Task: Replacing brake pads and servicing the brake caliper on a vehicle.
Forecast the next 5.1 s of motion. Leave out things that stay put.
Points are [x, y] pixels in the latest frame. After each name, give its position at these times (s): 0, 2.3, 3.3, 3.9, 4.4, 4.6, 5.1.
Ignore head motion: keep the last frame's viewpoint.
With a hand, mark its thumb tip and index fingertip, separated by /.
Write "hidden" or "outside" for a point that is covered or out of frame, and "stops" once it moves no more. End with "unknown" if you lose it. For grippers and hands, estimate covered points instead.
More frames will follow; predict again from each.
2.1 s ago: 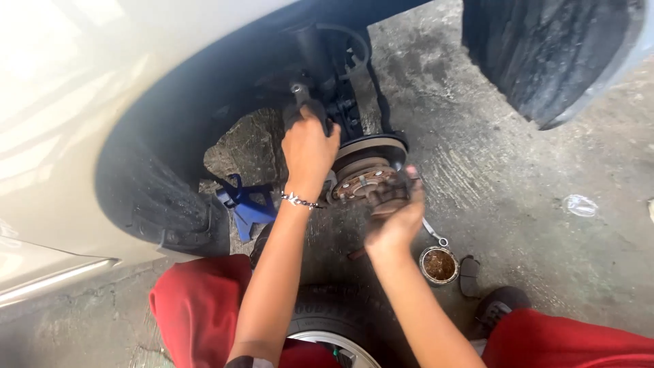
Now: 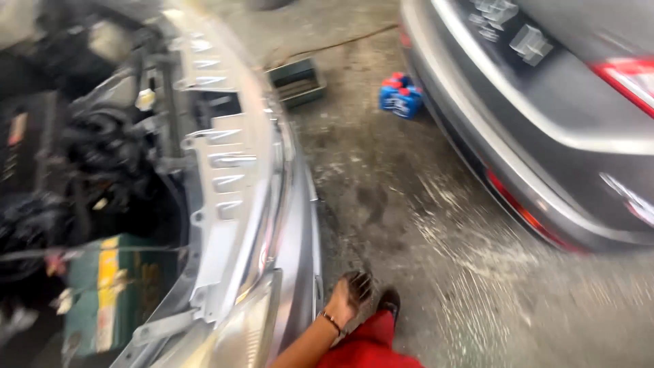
left hand: [353, 270]/[363, 268] [332, 4]/[338, 9] unknown

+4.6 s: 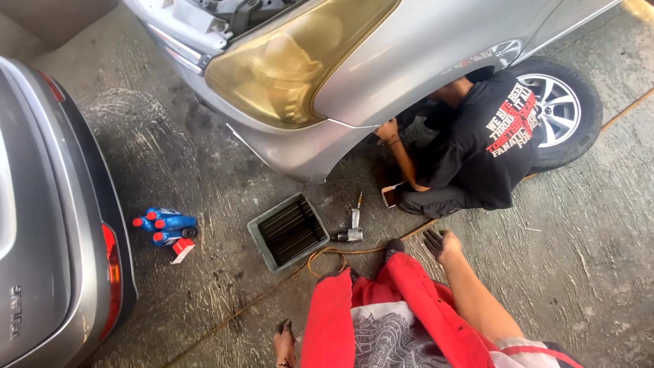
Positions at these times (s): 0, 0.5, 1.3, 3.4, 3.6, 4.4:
metal brake piston spreader tool with plate: hidden hidden hidden [395, 200] [393, 196] [402, 231]
left hand: [288, 318]/[288, 317] [293, 348]/[296, 346] [296, 359]/[301, 356] unknown
right hand: [443, 231]/[439, 229] [426, 189]/[420, 189] [424, 188]/[417, 188] [395, 198]/[392, 193] [397, 195]/[397, 187] [409, 233]/[411, 232]

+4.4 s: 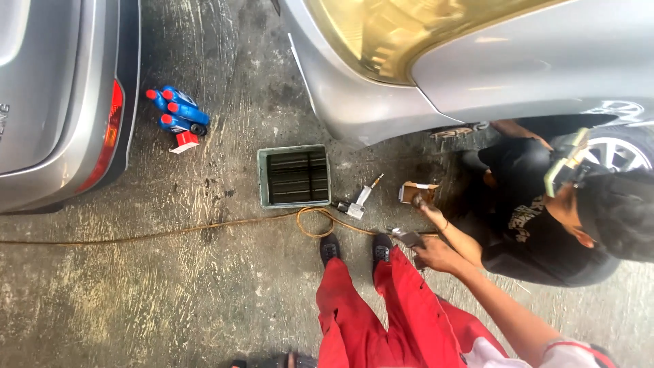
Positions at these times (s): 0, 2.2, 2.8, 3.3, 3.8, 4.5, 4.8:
metal brake piston spreader tool with plate: [411, 240] [177, 95] outside outside outside outside outside
right hand: [416, 247]/[418, 246] [142, 44]/[151, 49] outside outside outside outside outside

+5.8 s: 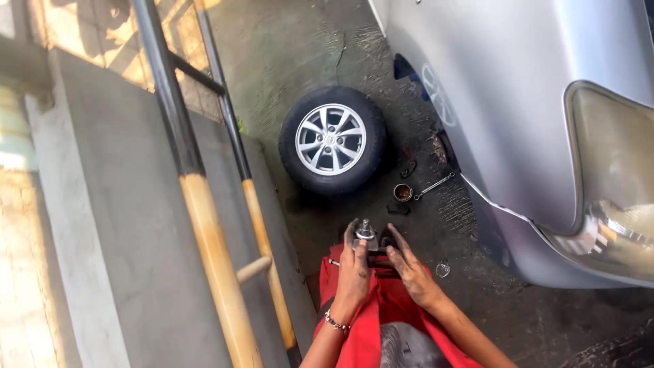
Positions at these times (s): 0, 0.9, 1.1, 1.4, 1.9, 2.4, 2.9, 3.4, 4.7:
metal brake piston spreader tool with plate: [366, 238] [403, 121] [404, 120] [404, 122] [402, 134] [400, 131] [402, 130] [401, 122] [407, 121]
left hand: [358, 238]/[356, 218] [402, 122]/[399, 117] [405, 117]/[405, 116] [405, 121]/[398, 113] [405, 130]/[399, 126] [402, 130]/[397, 127] [403, 128]/[398, 126] [400, 119]/[397, 120] [407, 118]/[407, 114]
right hand: [391, 249]/[390, 225] [401, 159]/[410, 151] [402, 163]/[410, 152] [401, 138]/[403, 131] [422, 121]/[424, 119] [421, 122]/[422, 118] [388, 146]/[390, 143] [433, 194]/[438, 200] [473, 172]/[476, 170]

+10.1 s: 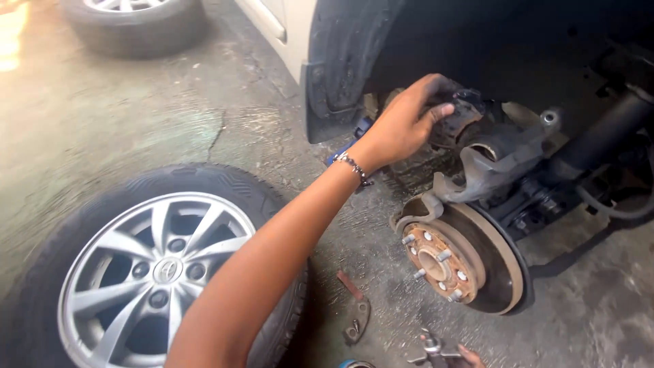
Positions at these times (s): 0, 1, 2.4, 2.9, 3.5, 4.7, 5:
grey metal brake caliper: [496, 148] hidden [496, 130] [506, 124] [489, 129] [501, 125] [504, 126]
metal brake piston spreader tool with plate: [435, 352] [560, 359] hidden outside outside outside outside
left hand: [451, 106]/[450, 87] [490, 155]/[498, 143] [480, 104]/[481, 96] [483, 106]/[484, 96] [483, 103]/[484, 98] [490, 95]/[489, 90] [498, 95]/[497, 94]
right hand: [462, 339]/[432, 330] [637, 348]/[557, 346] unknown

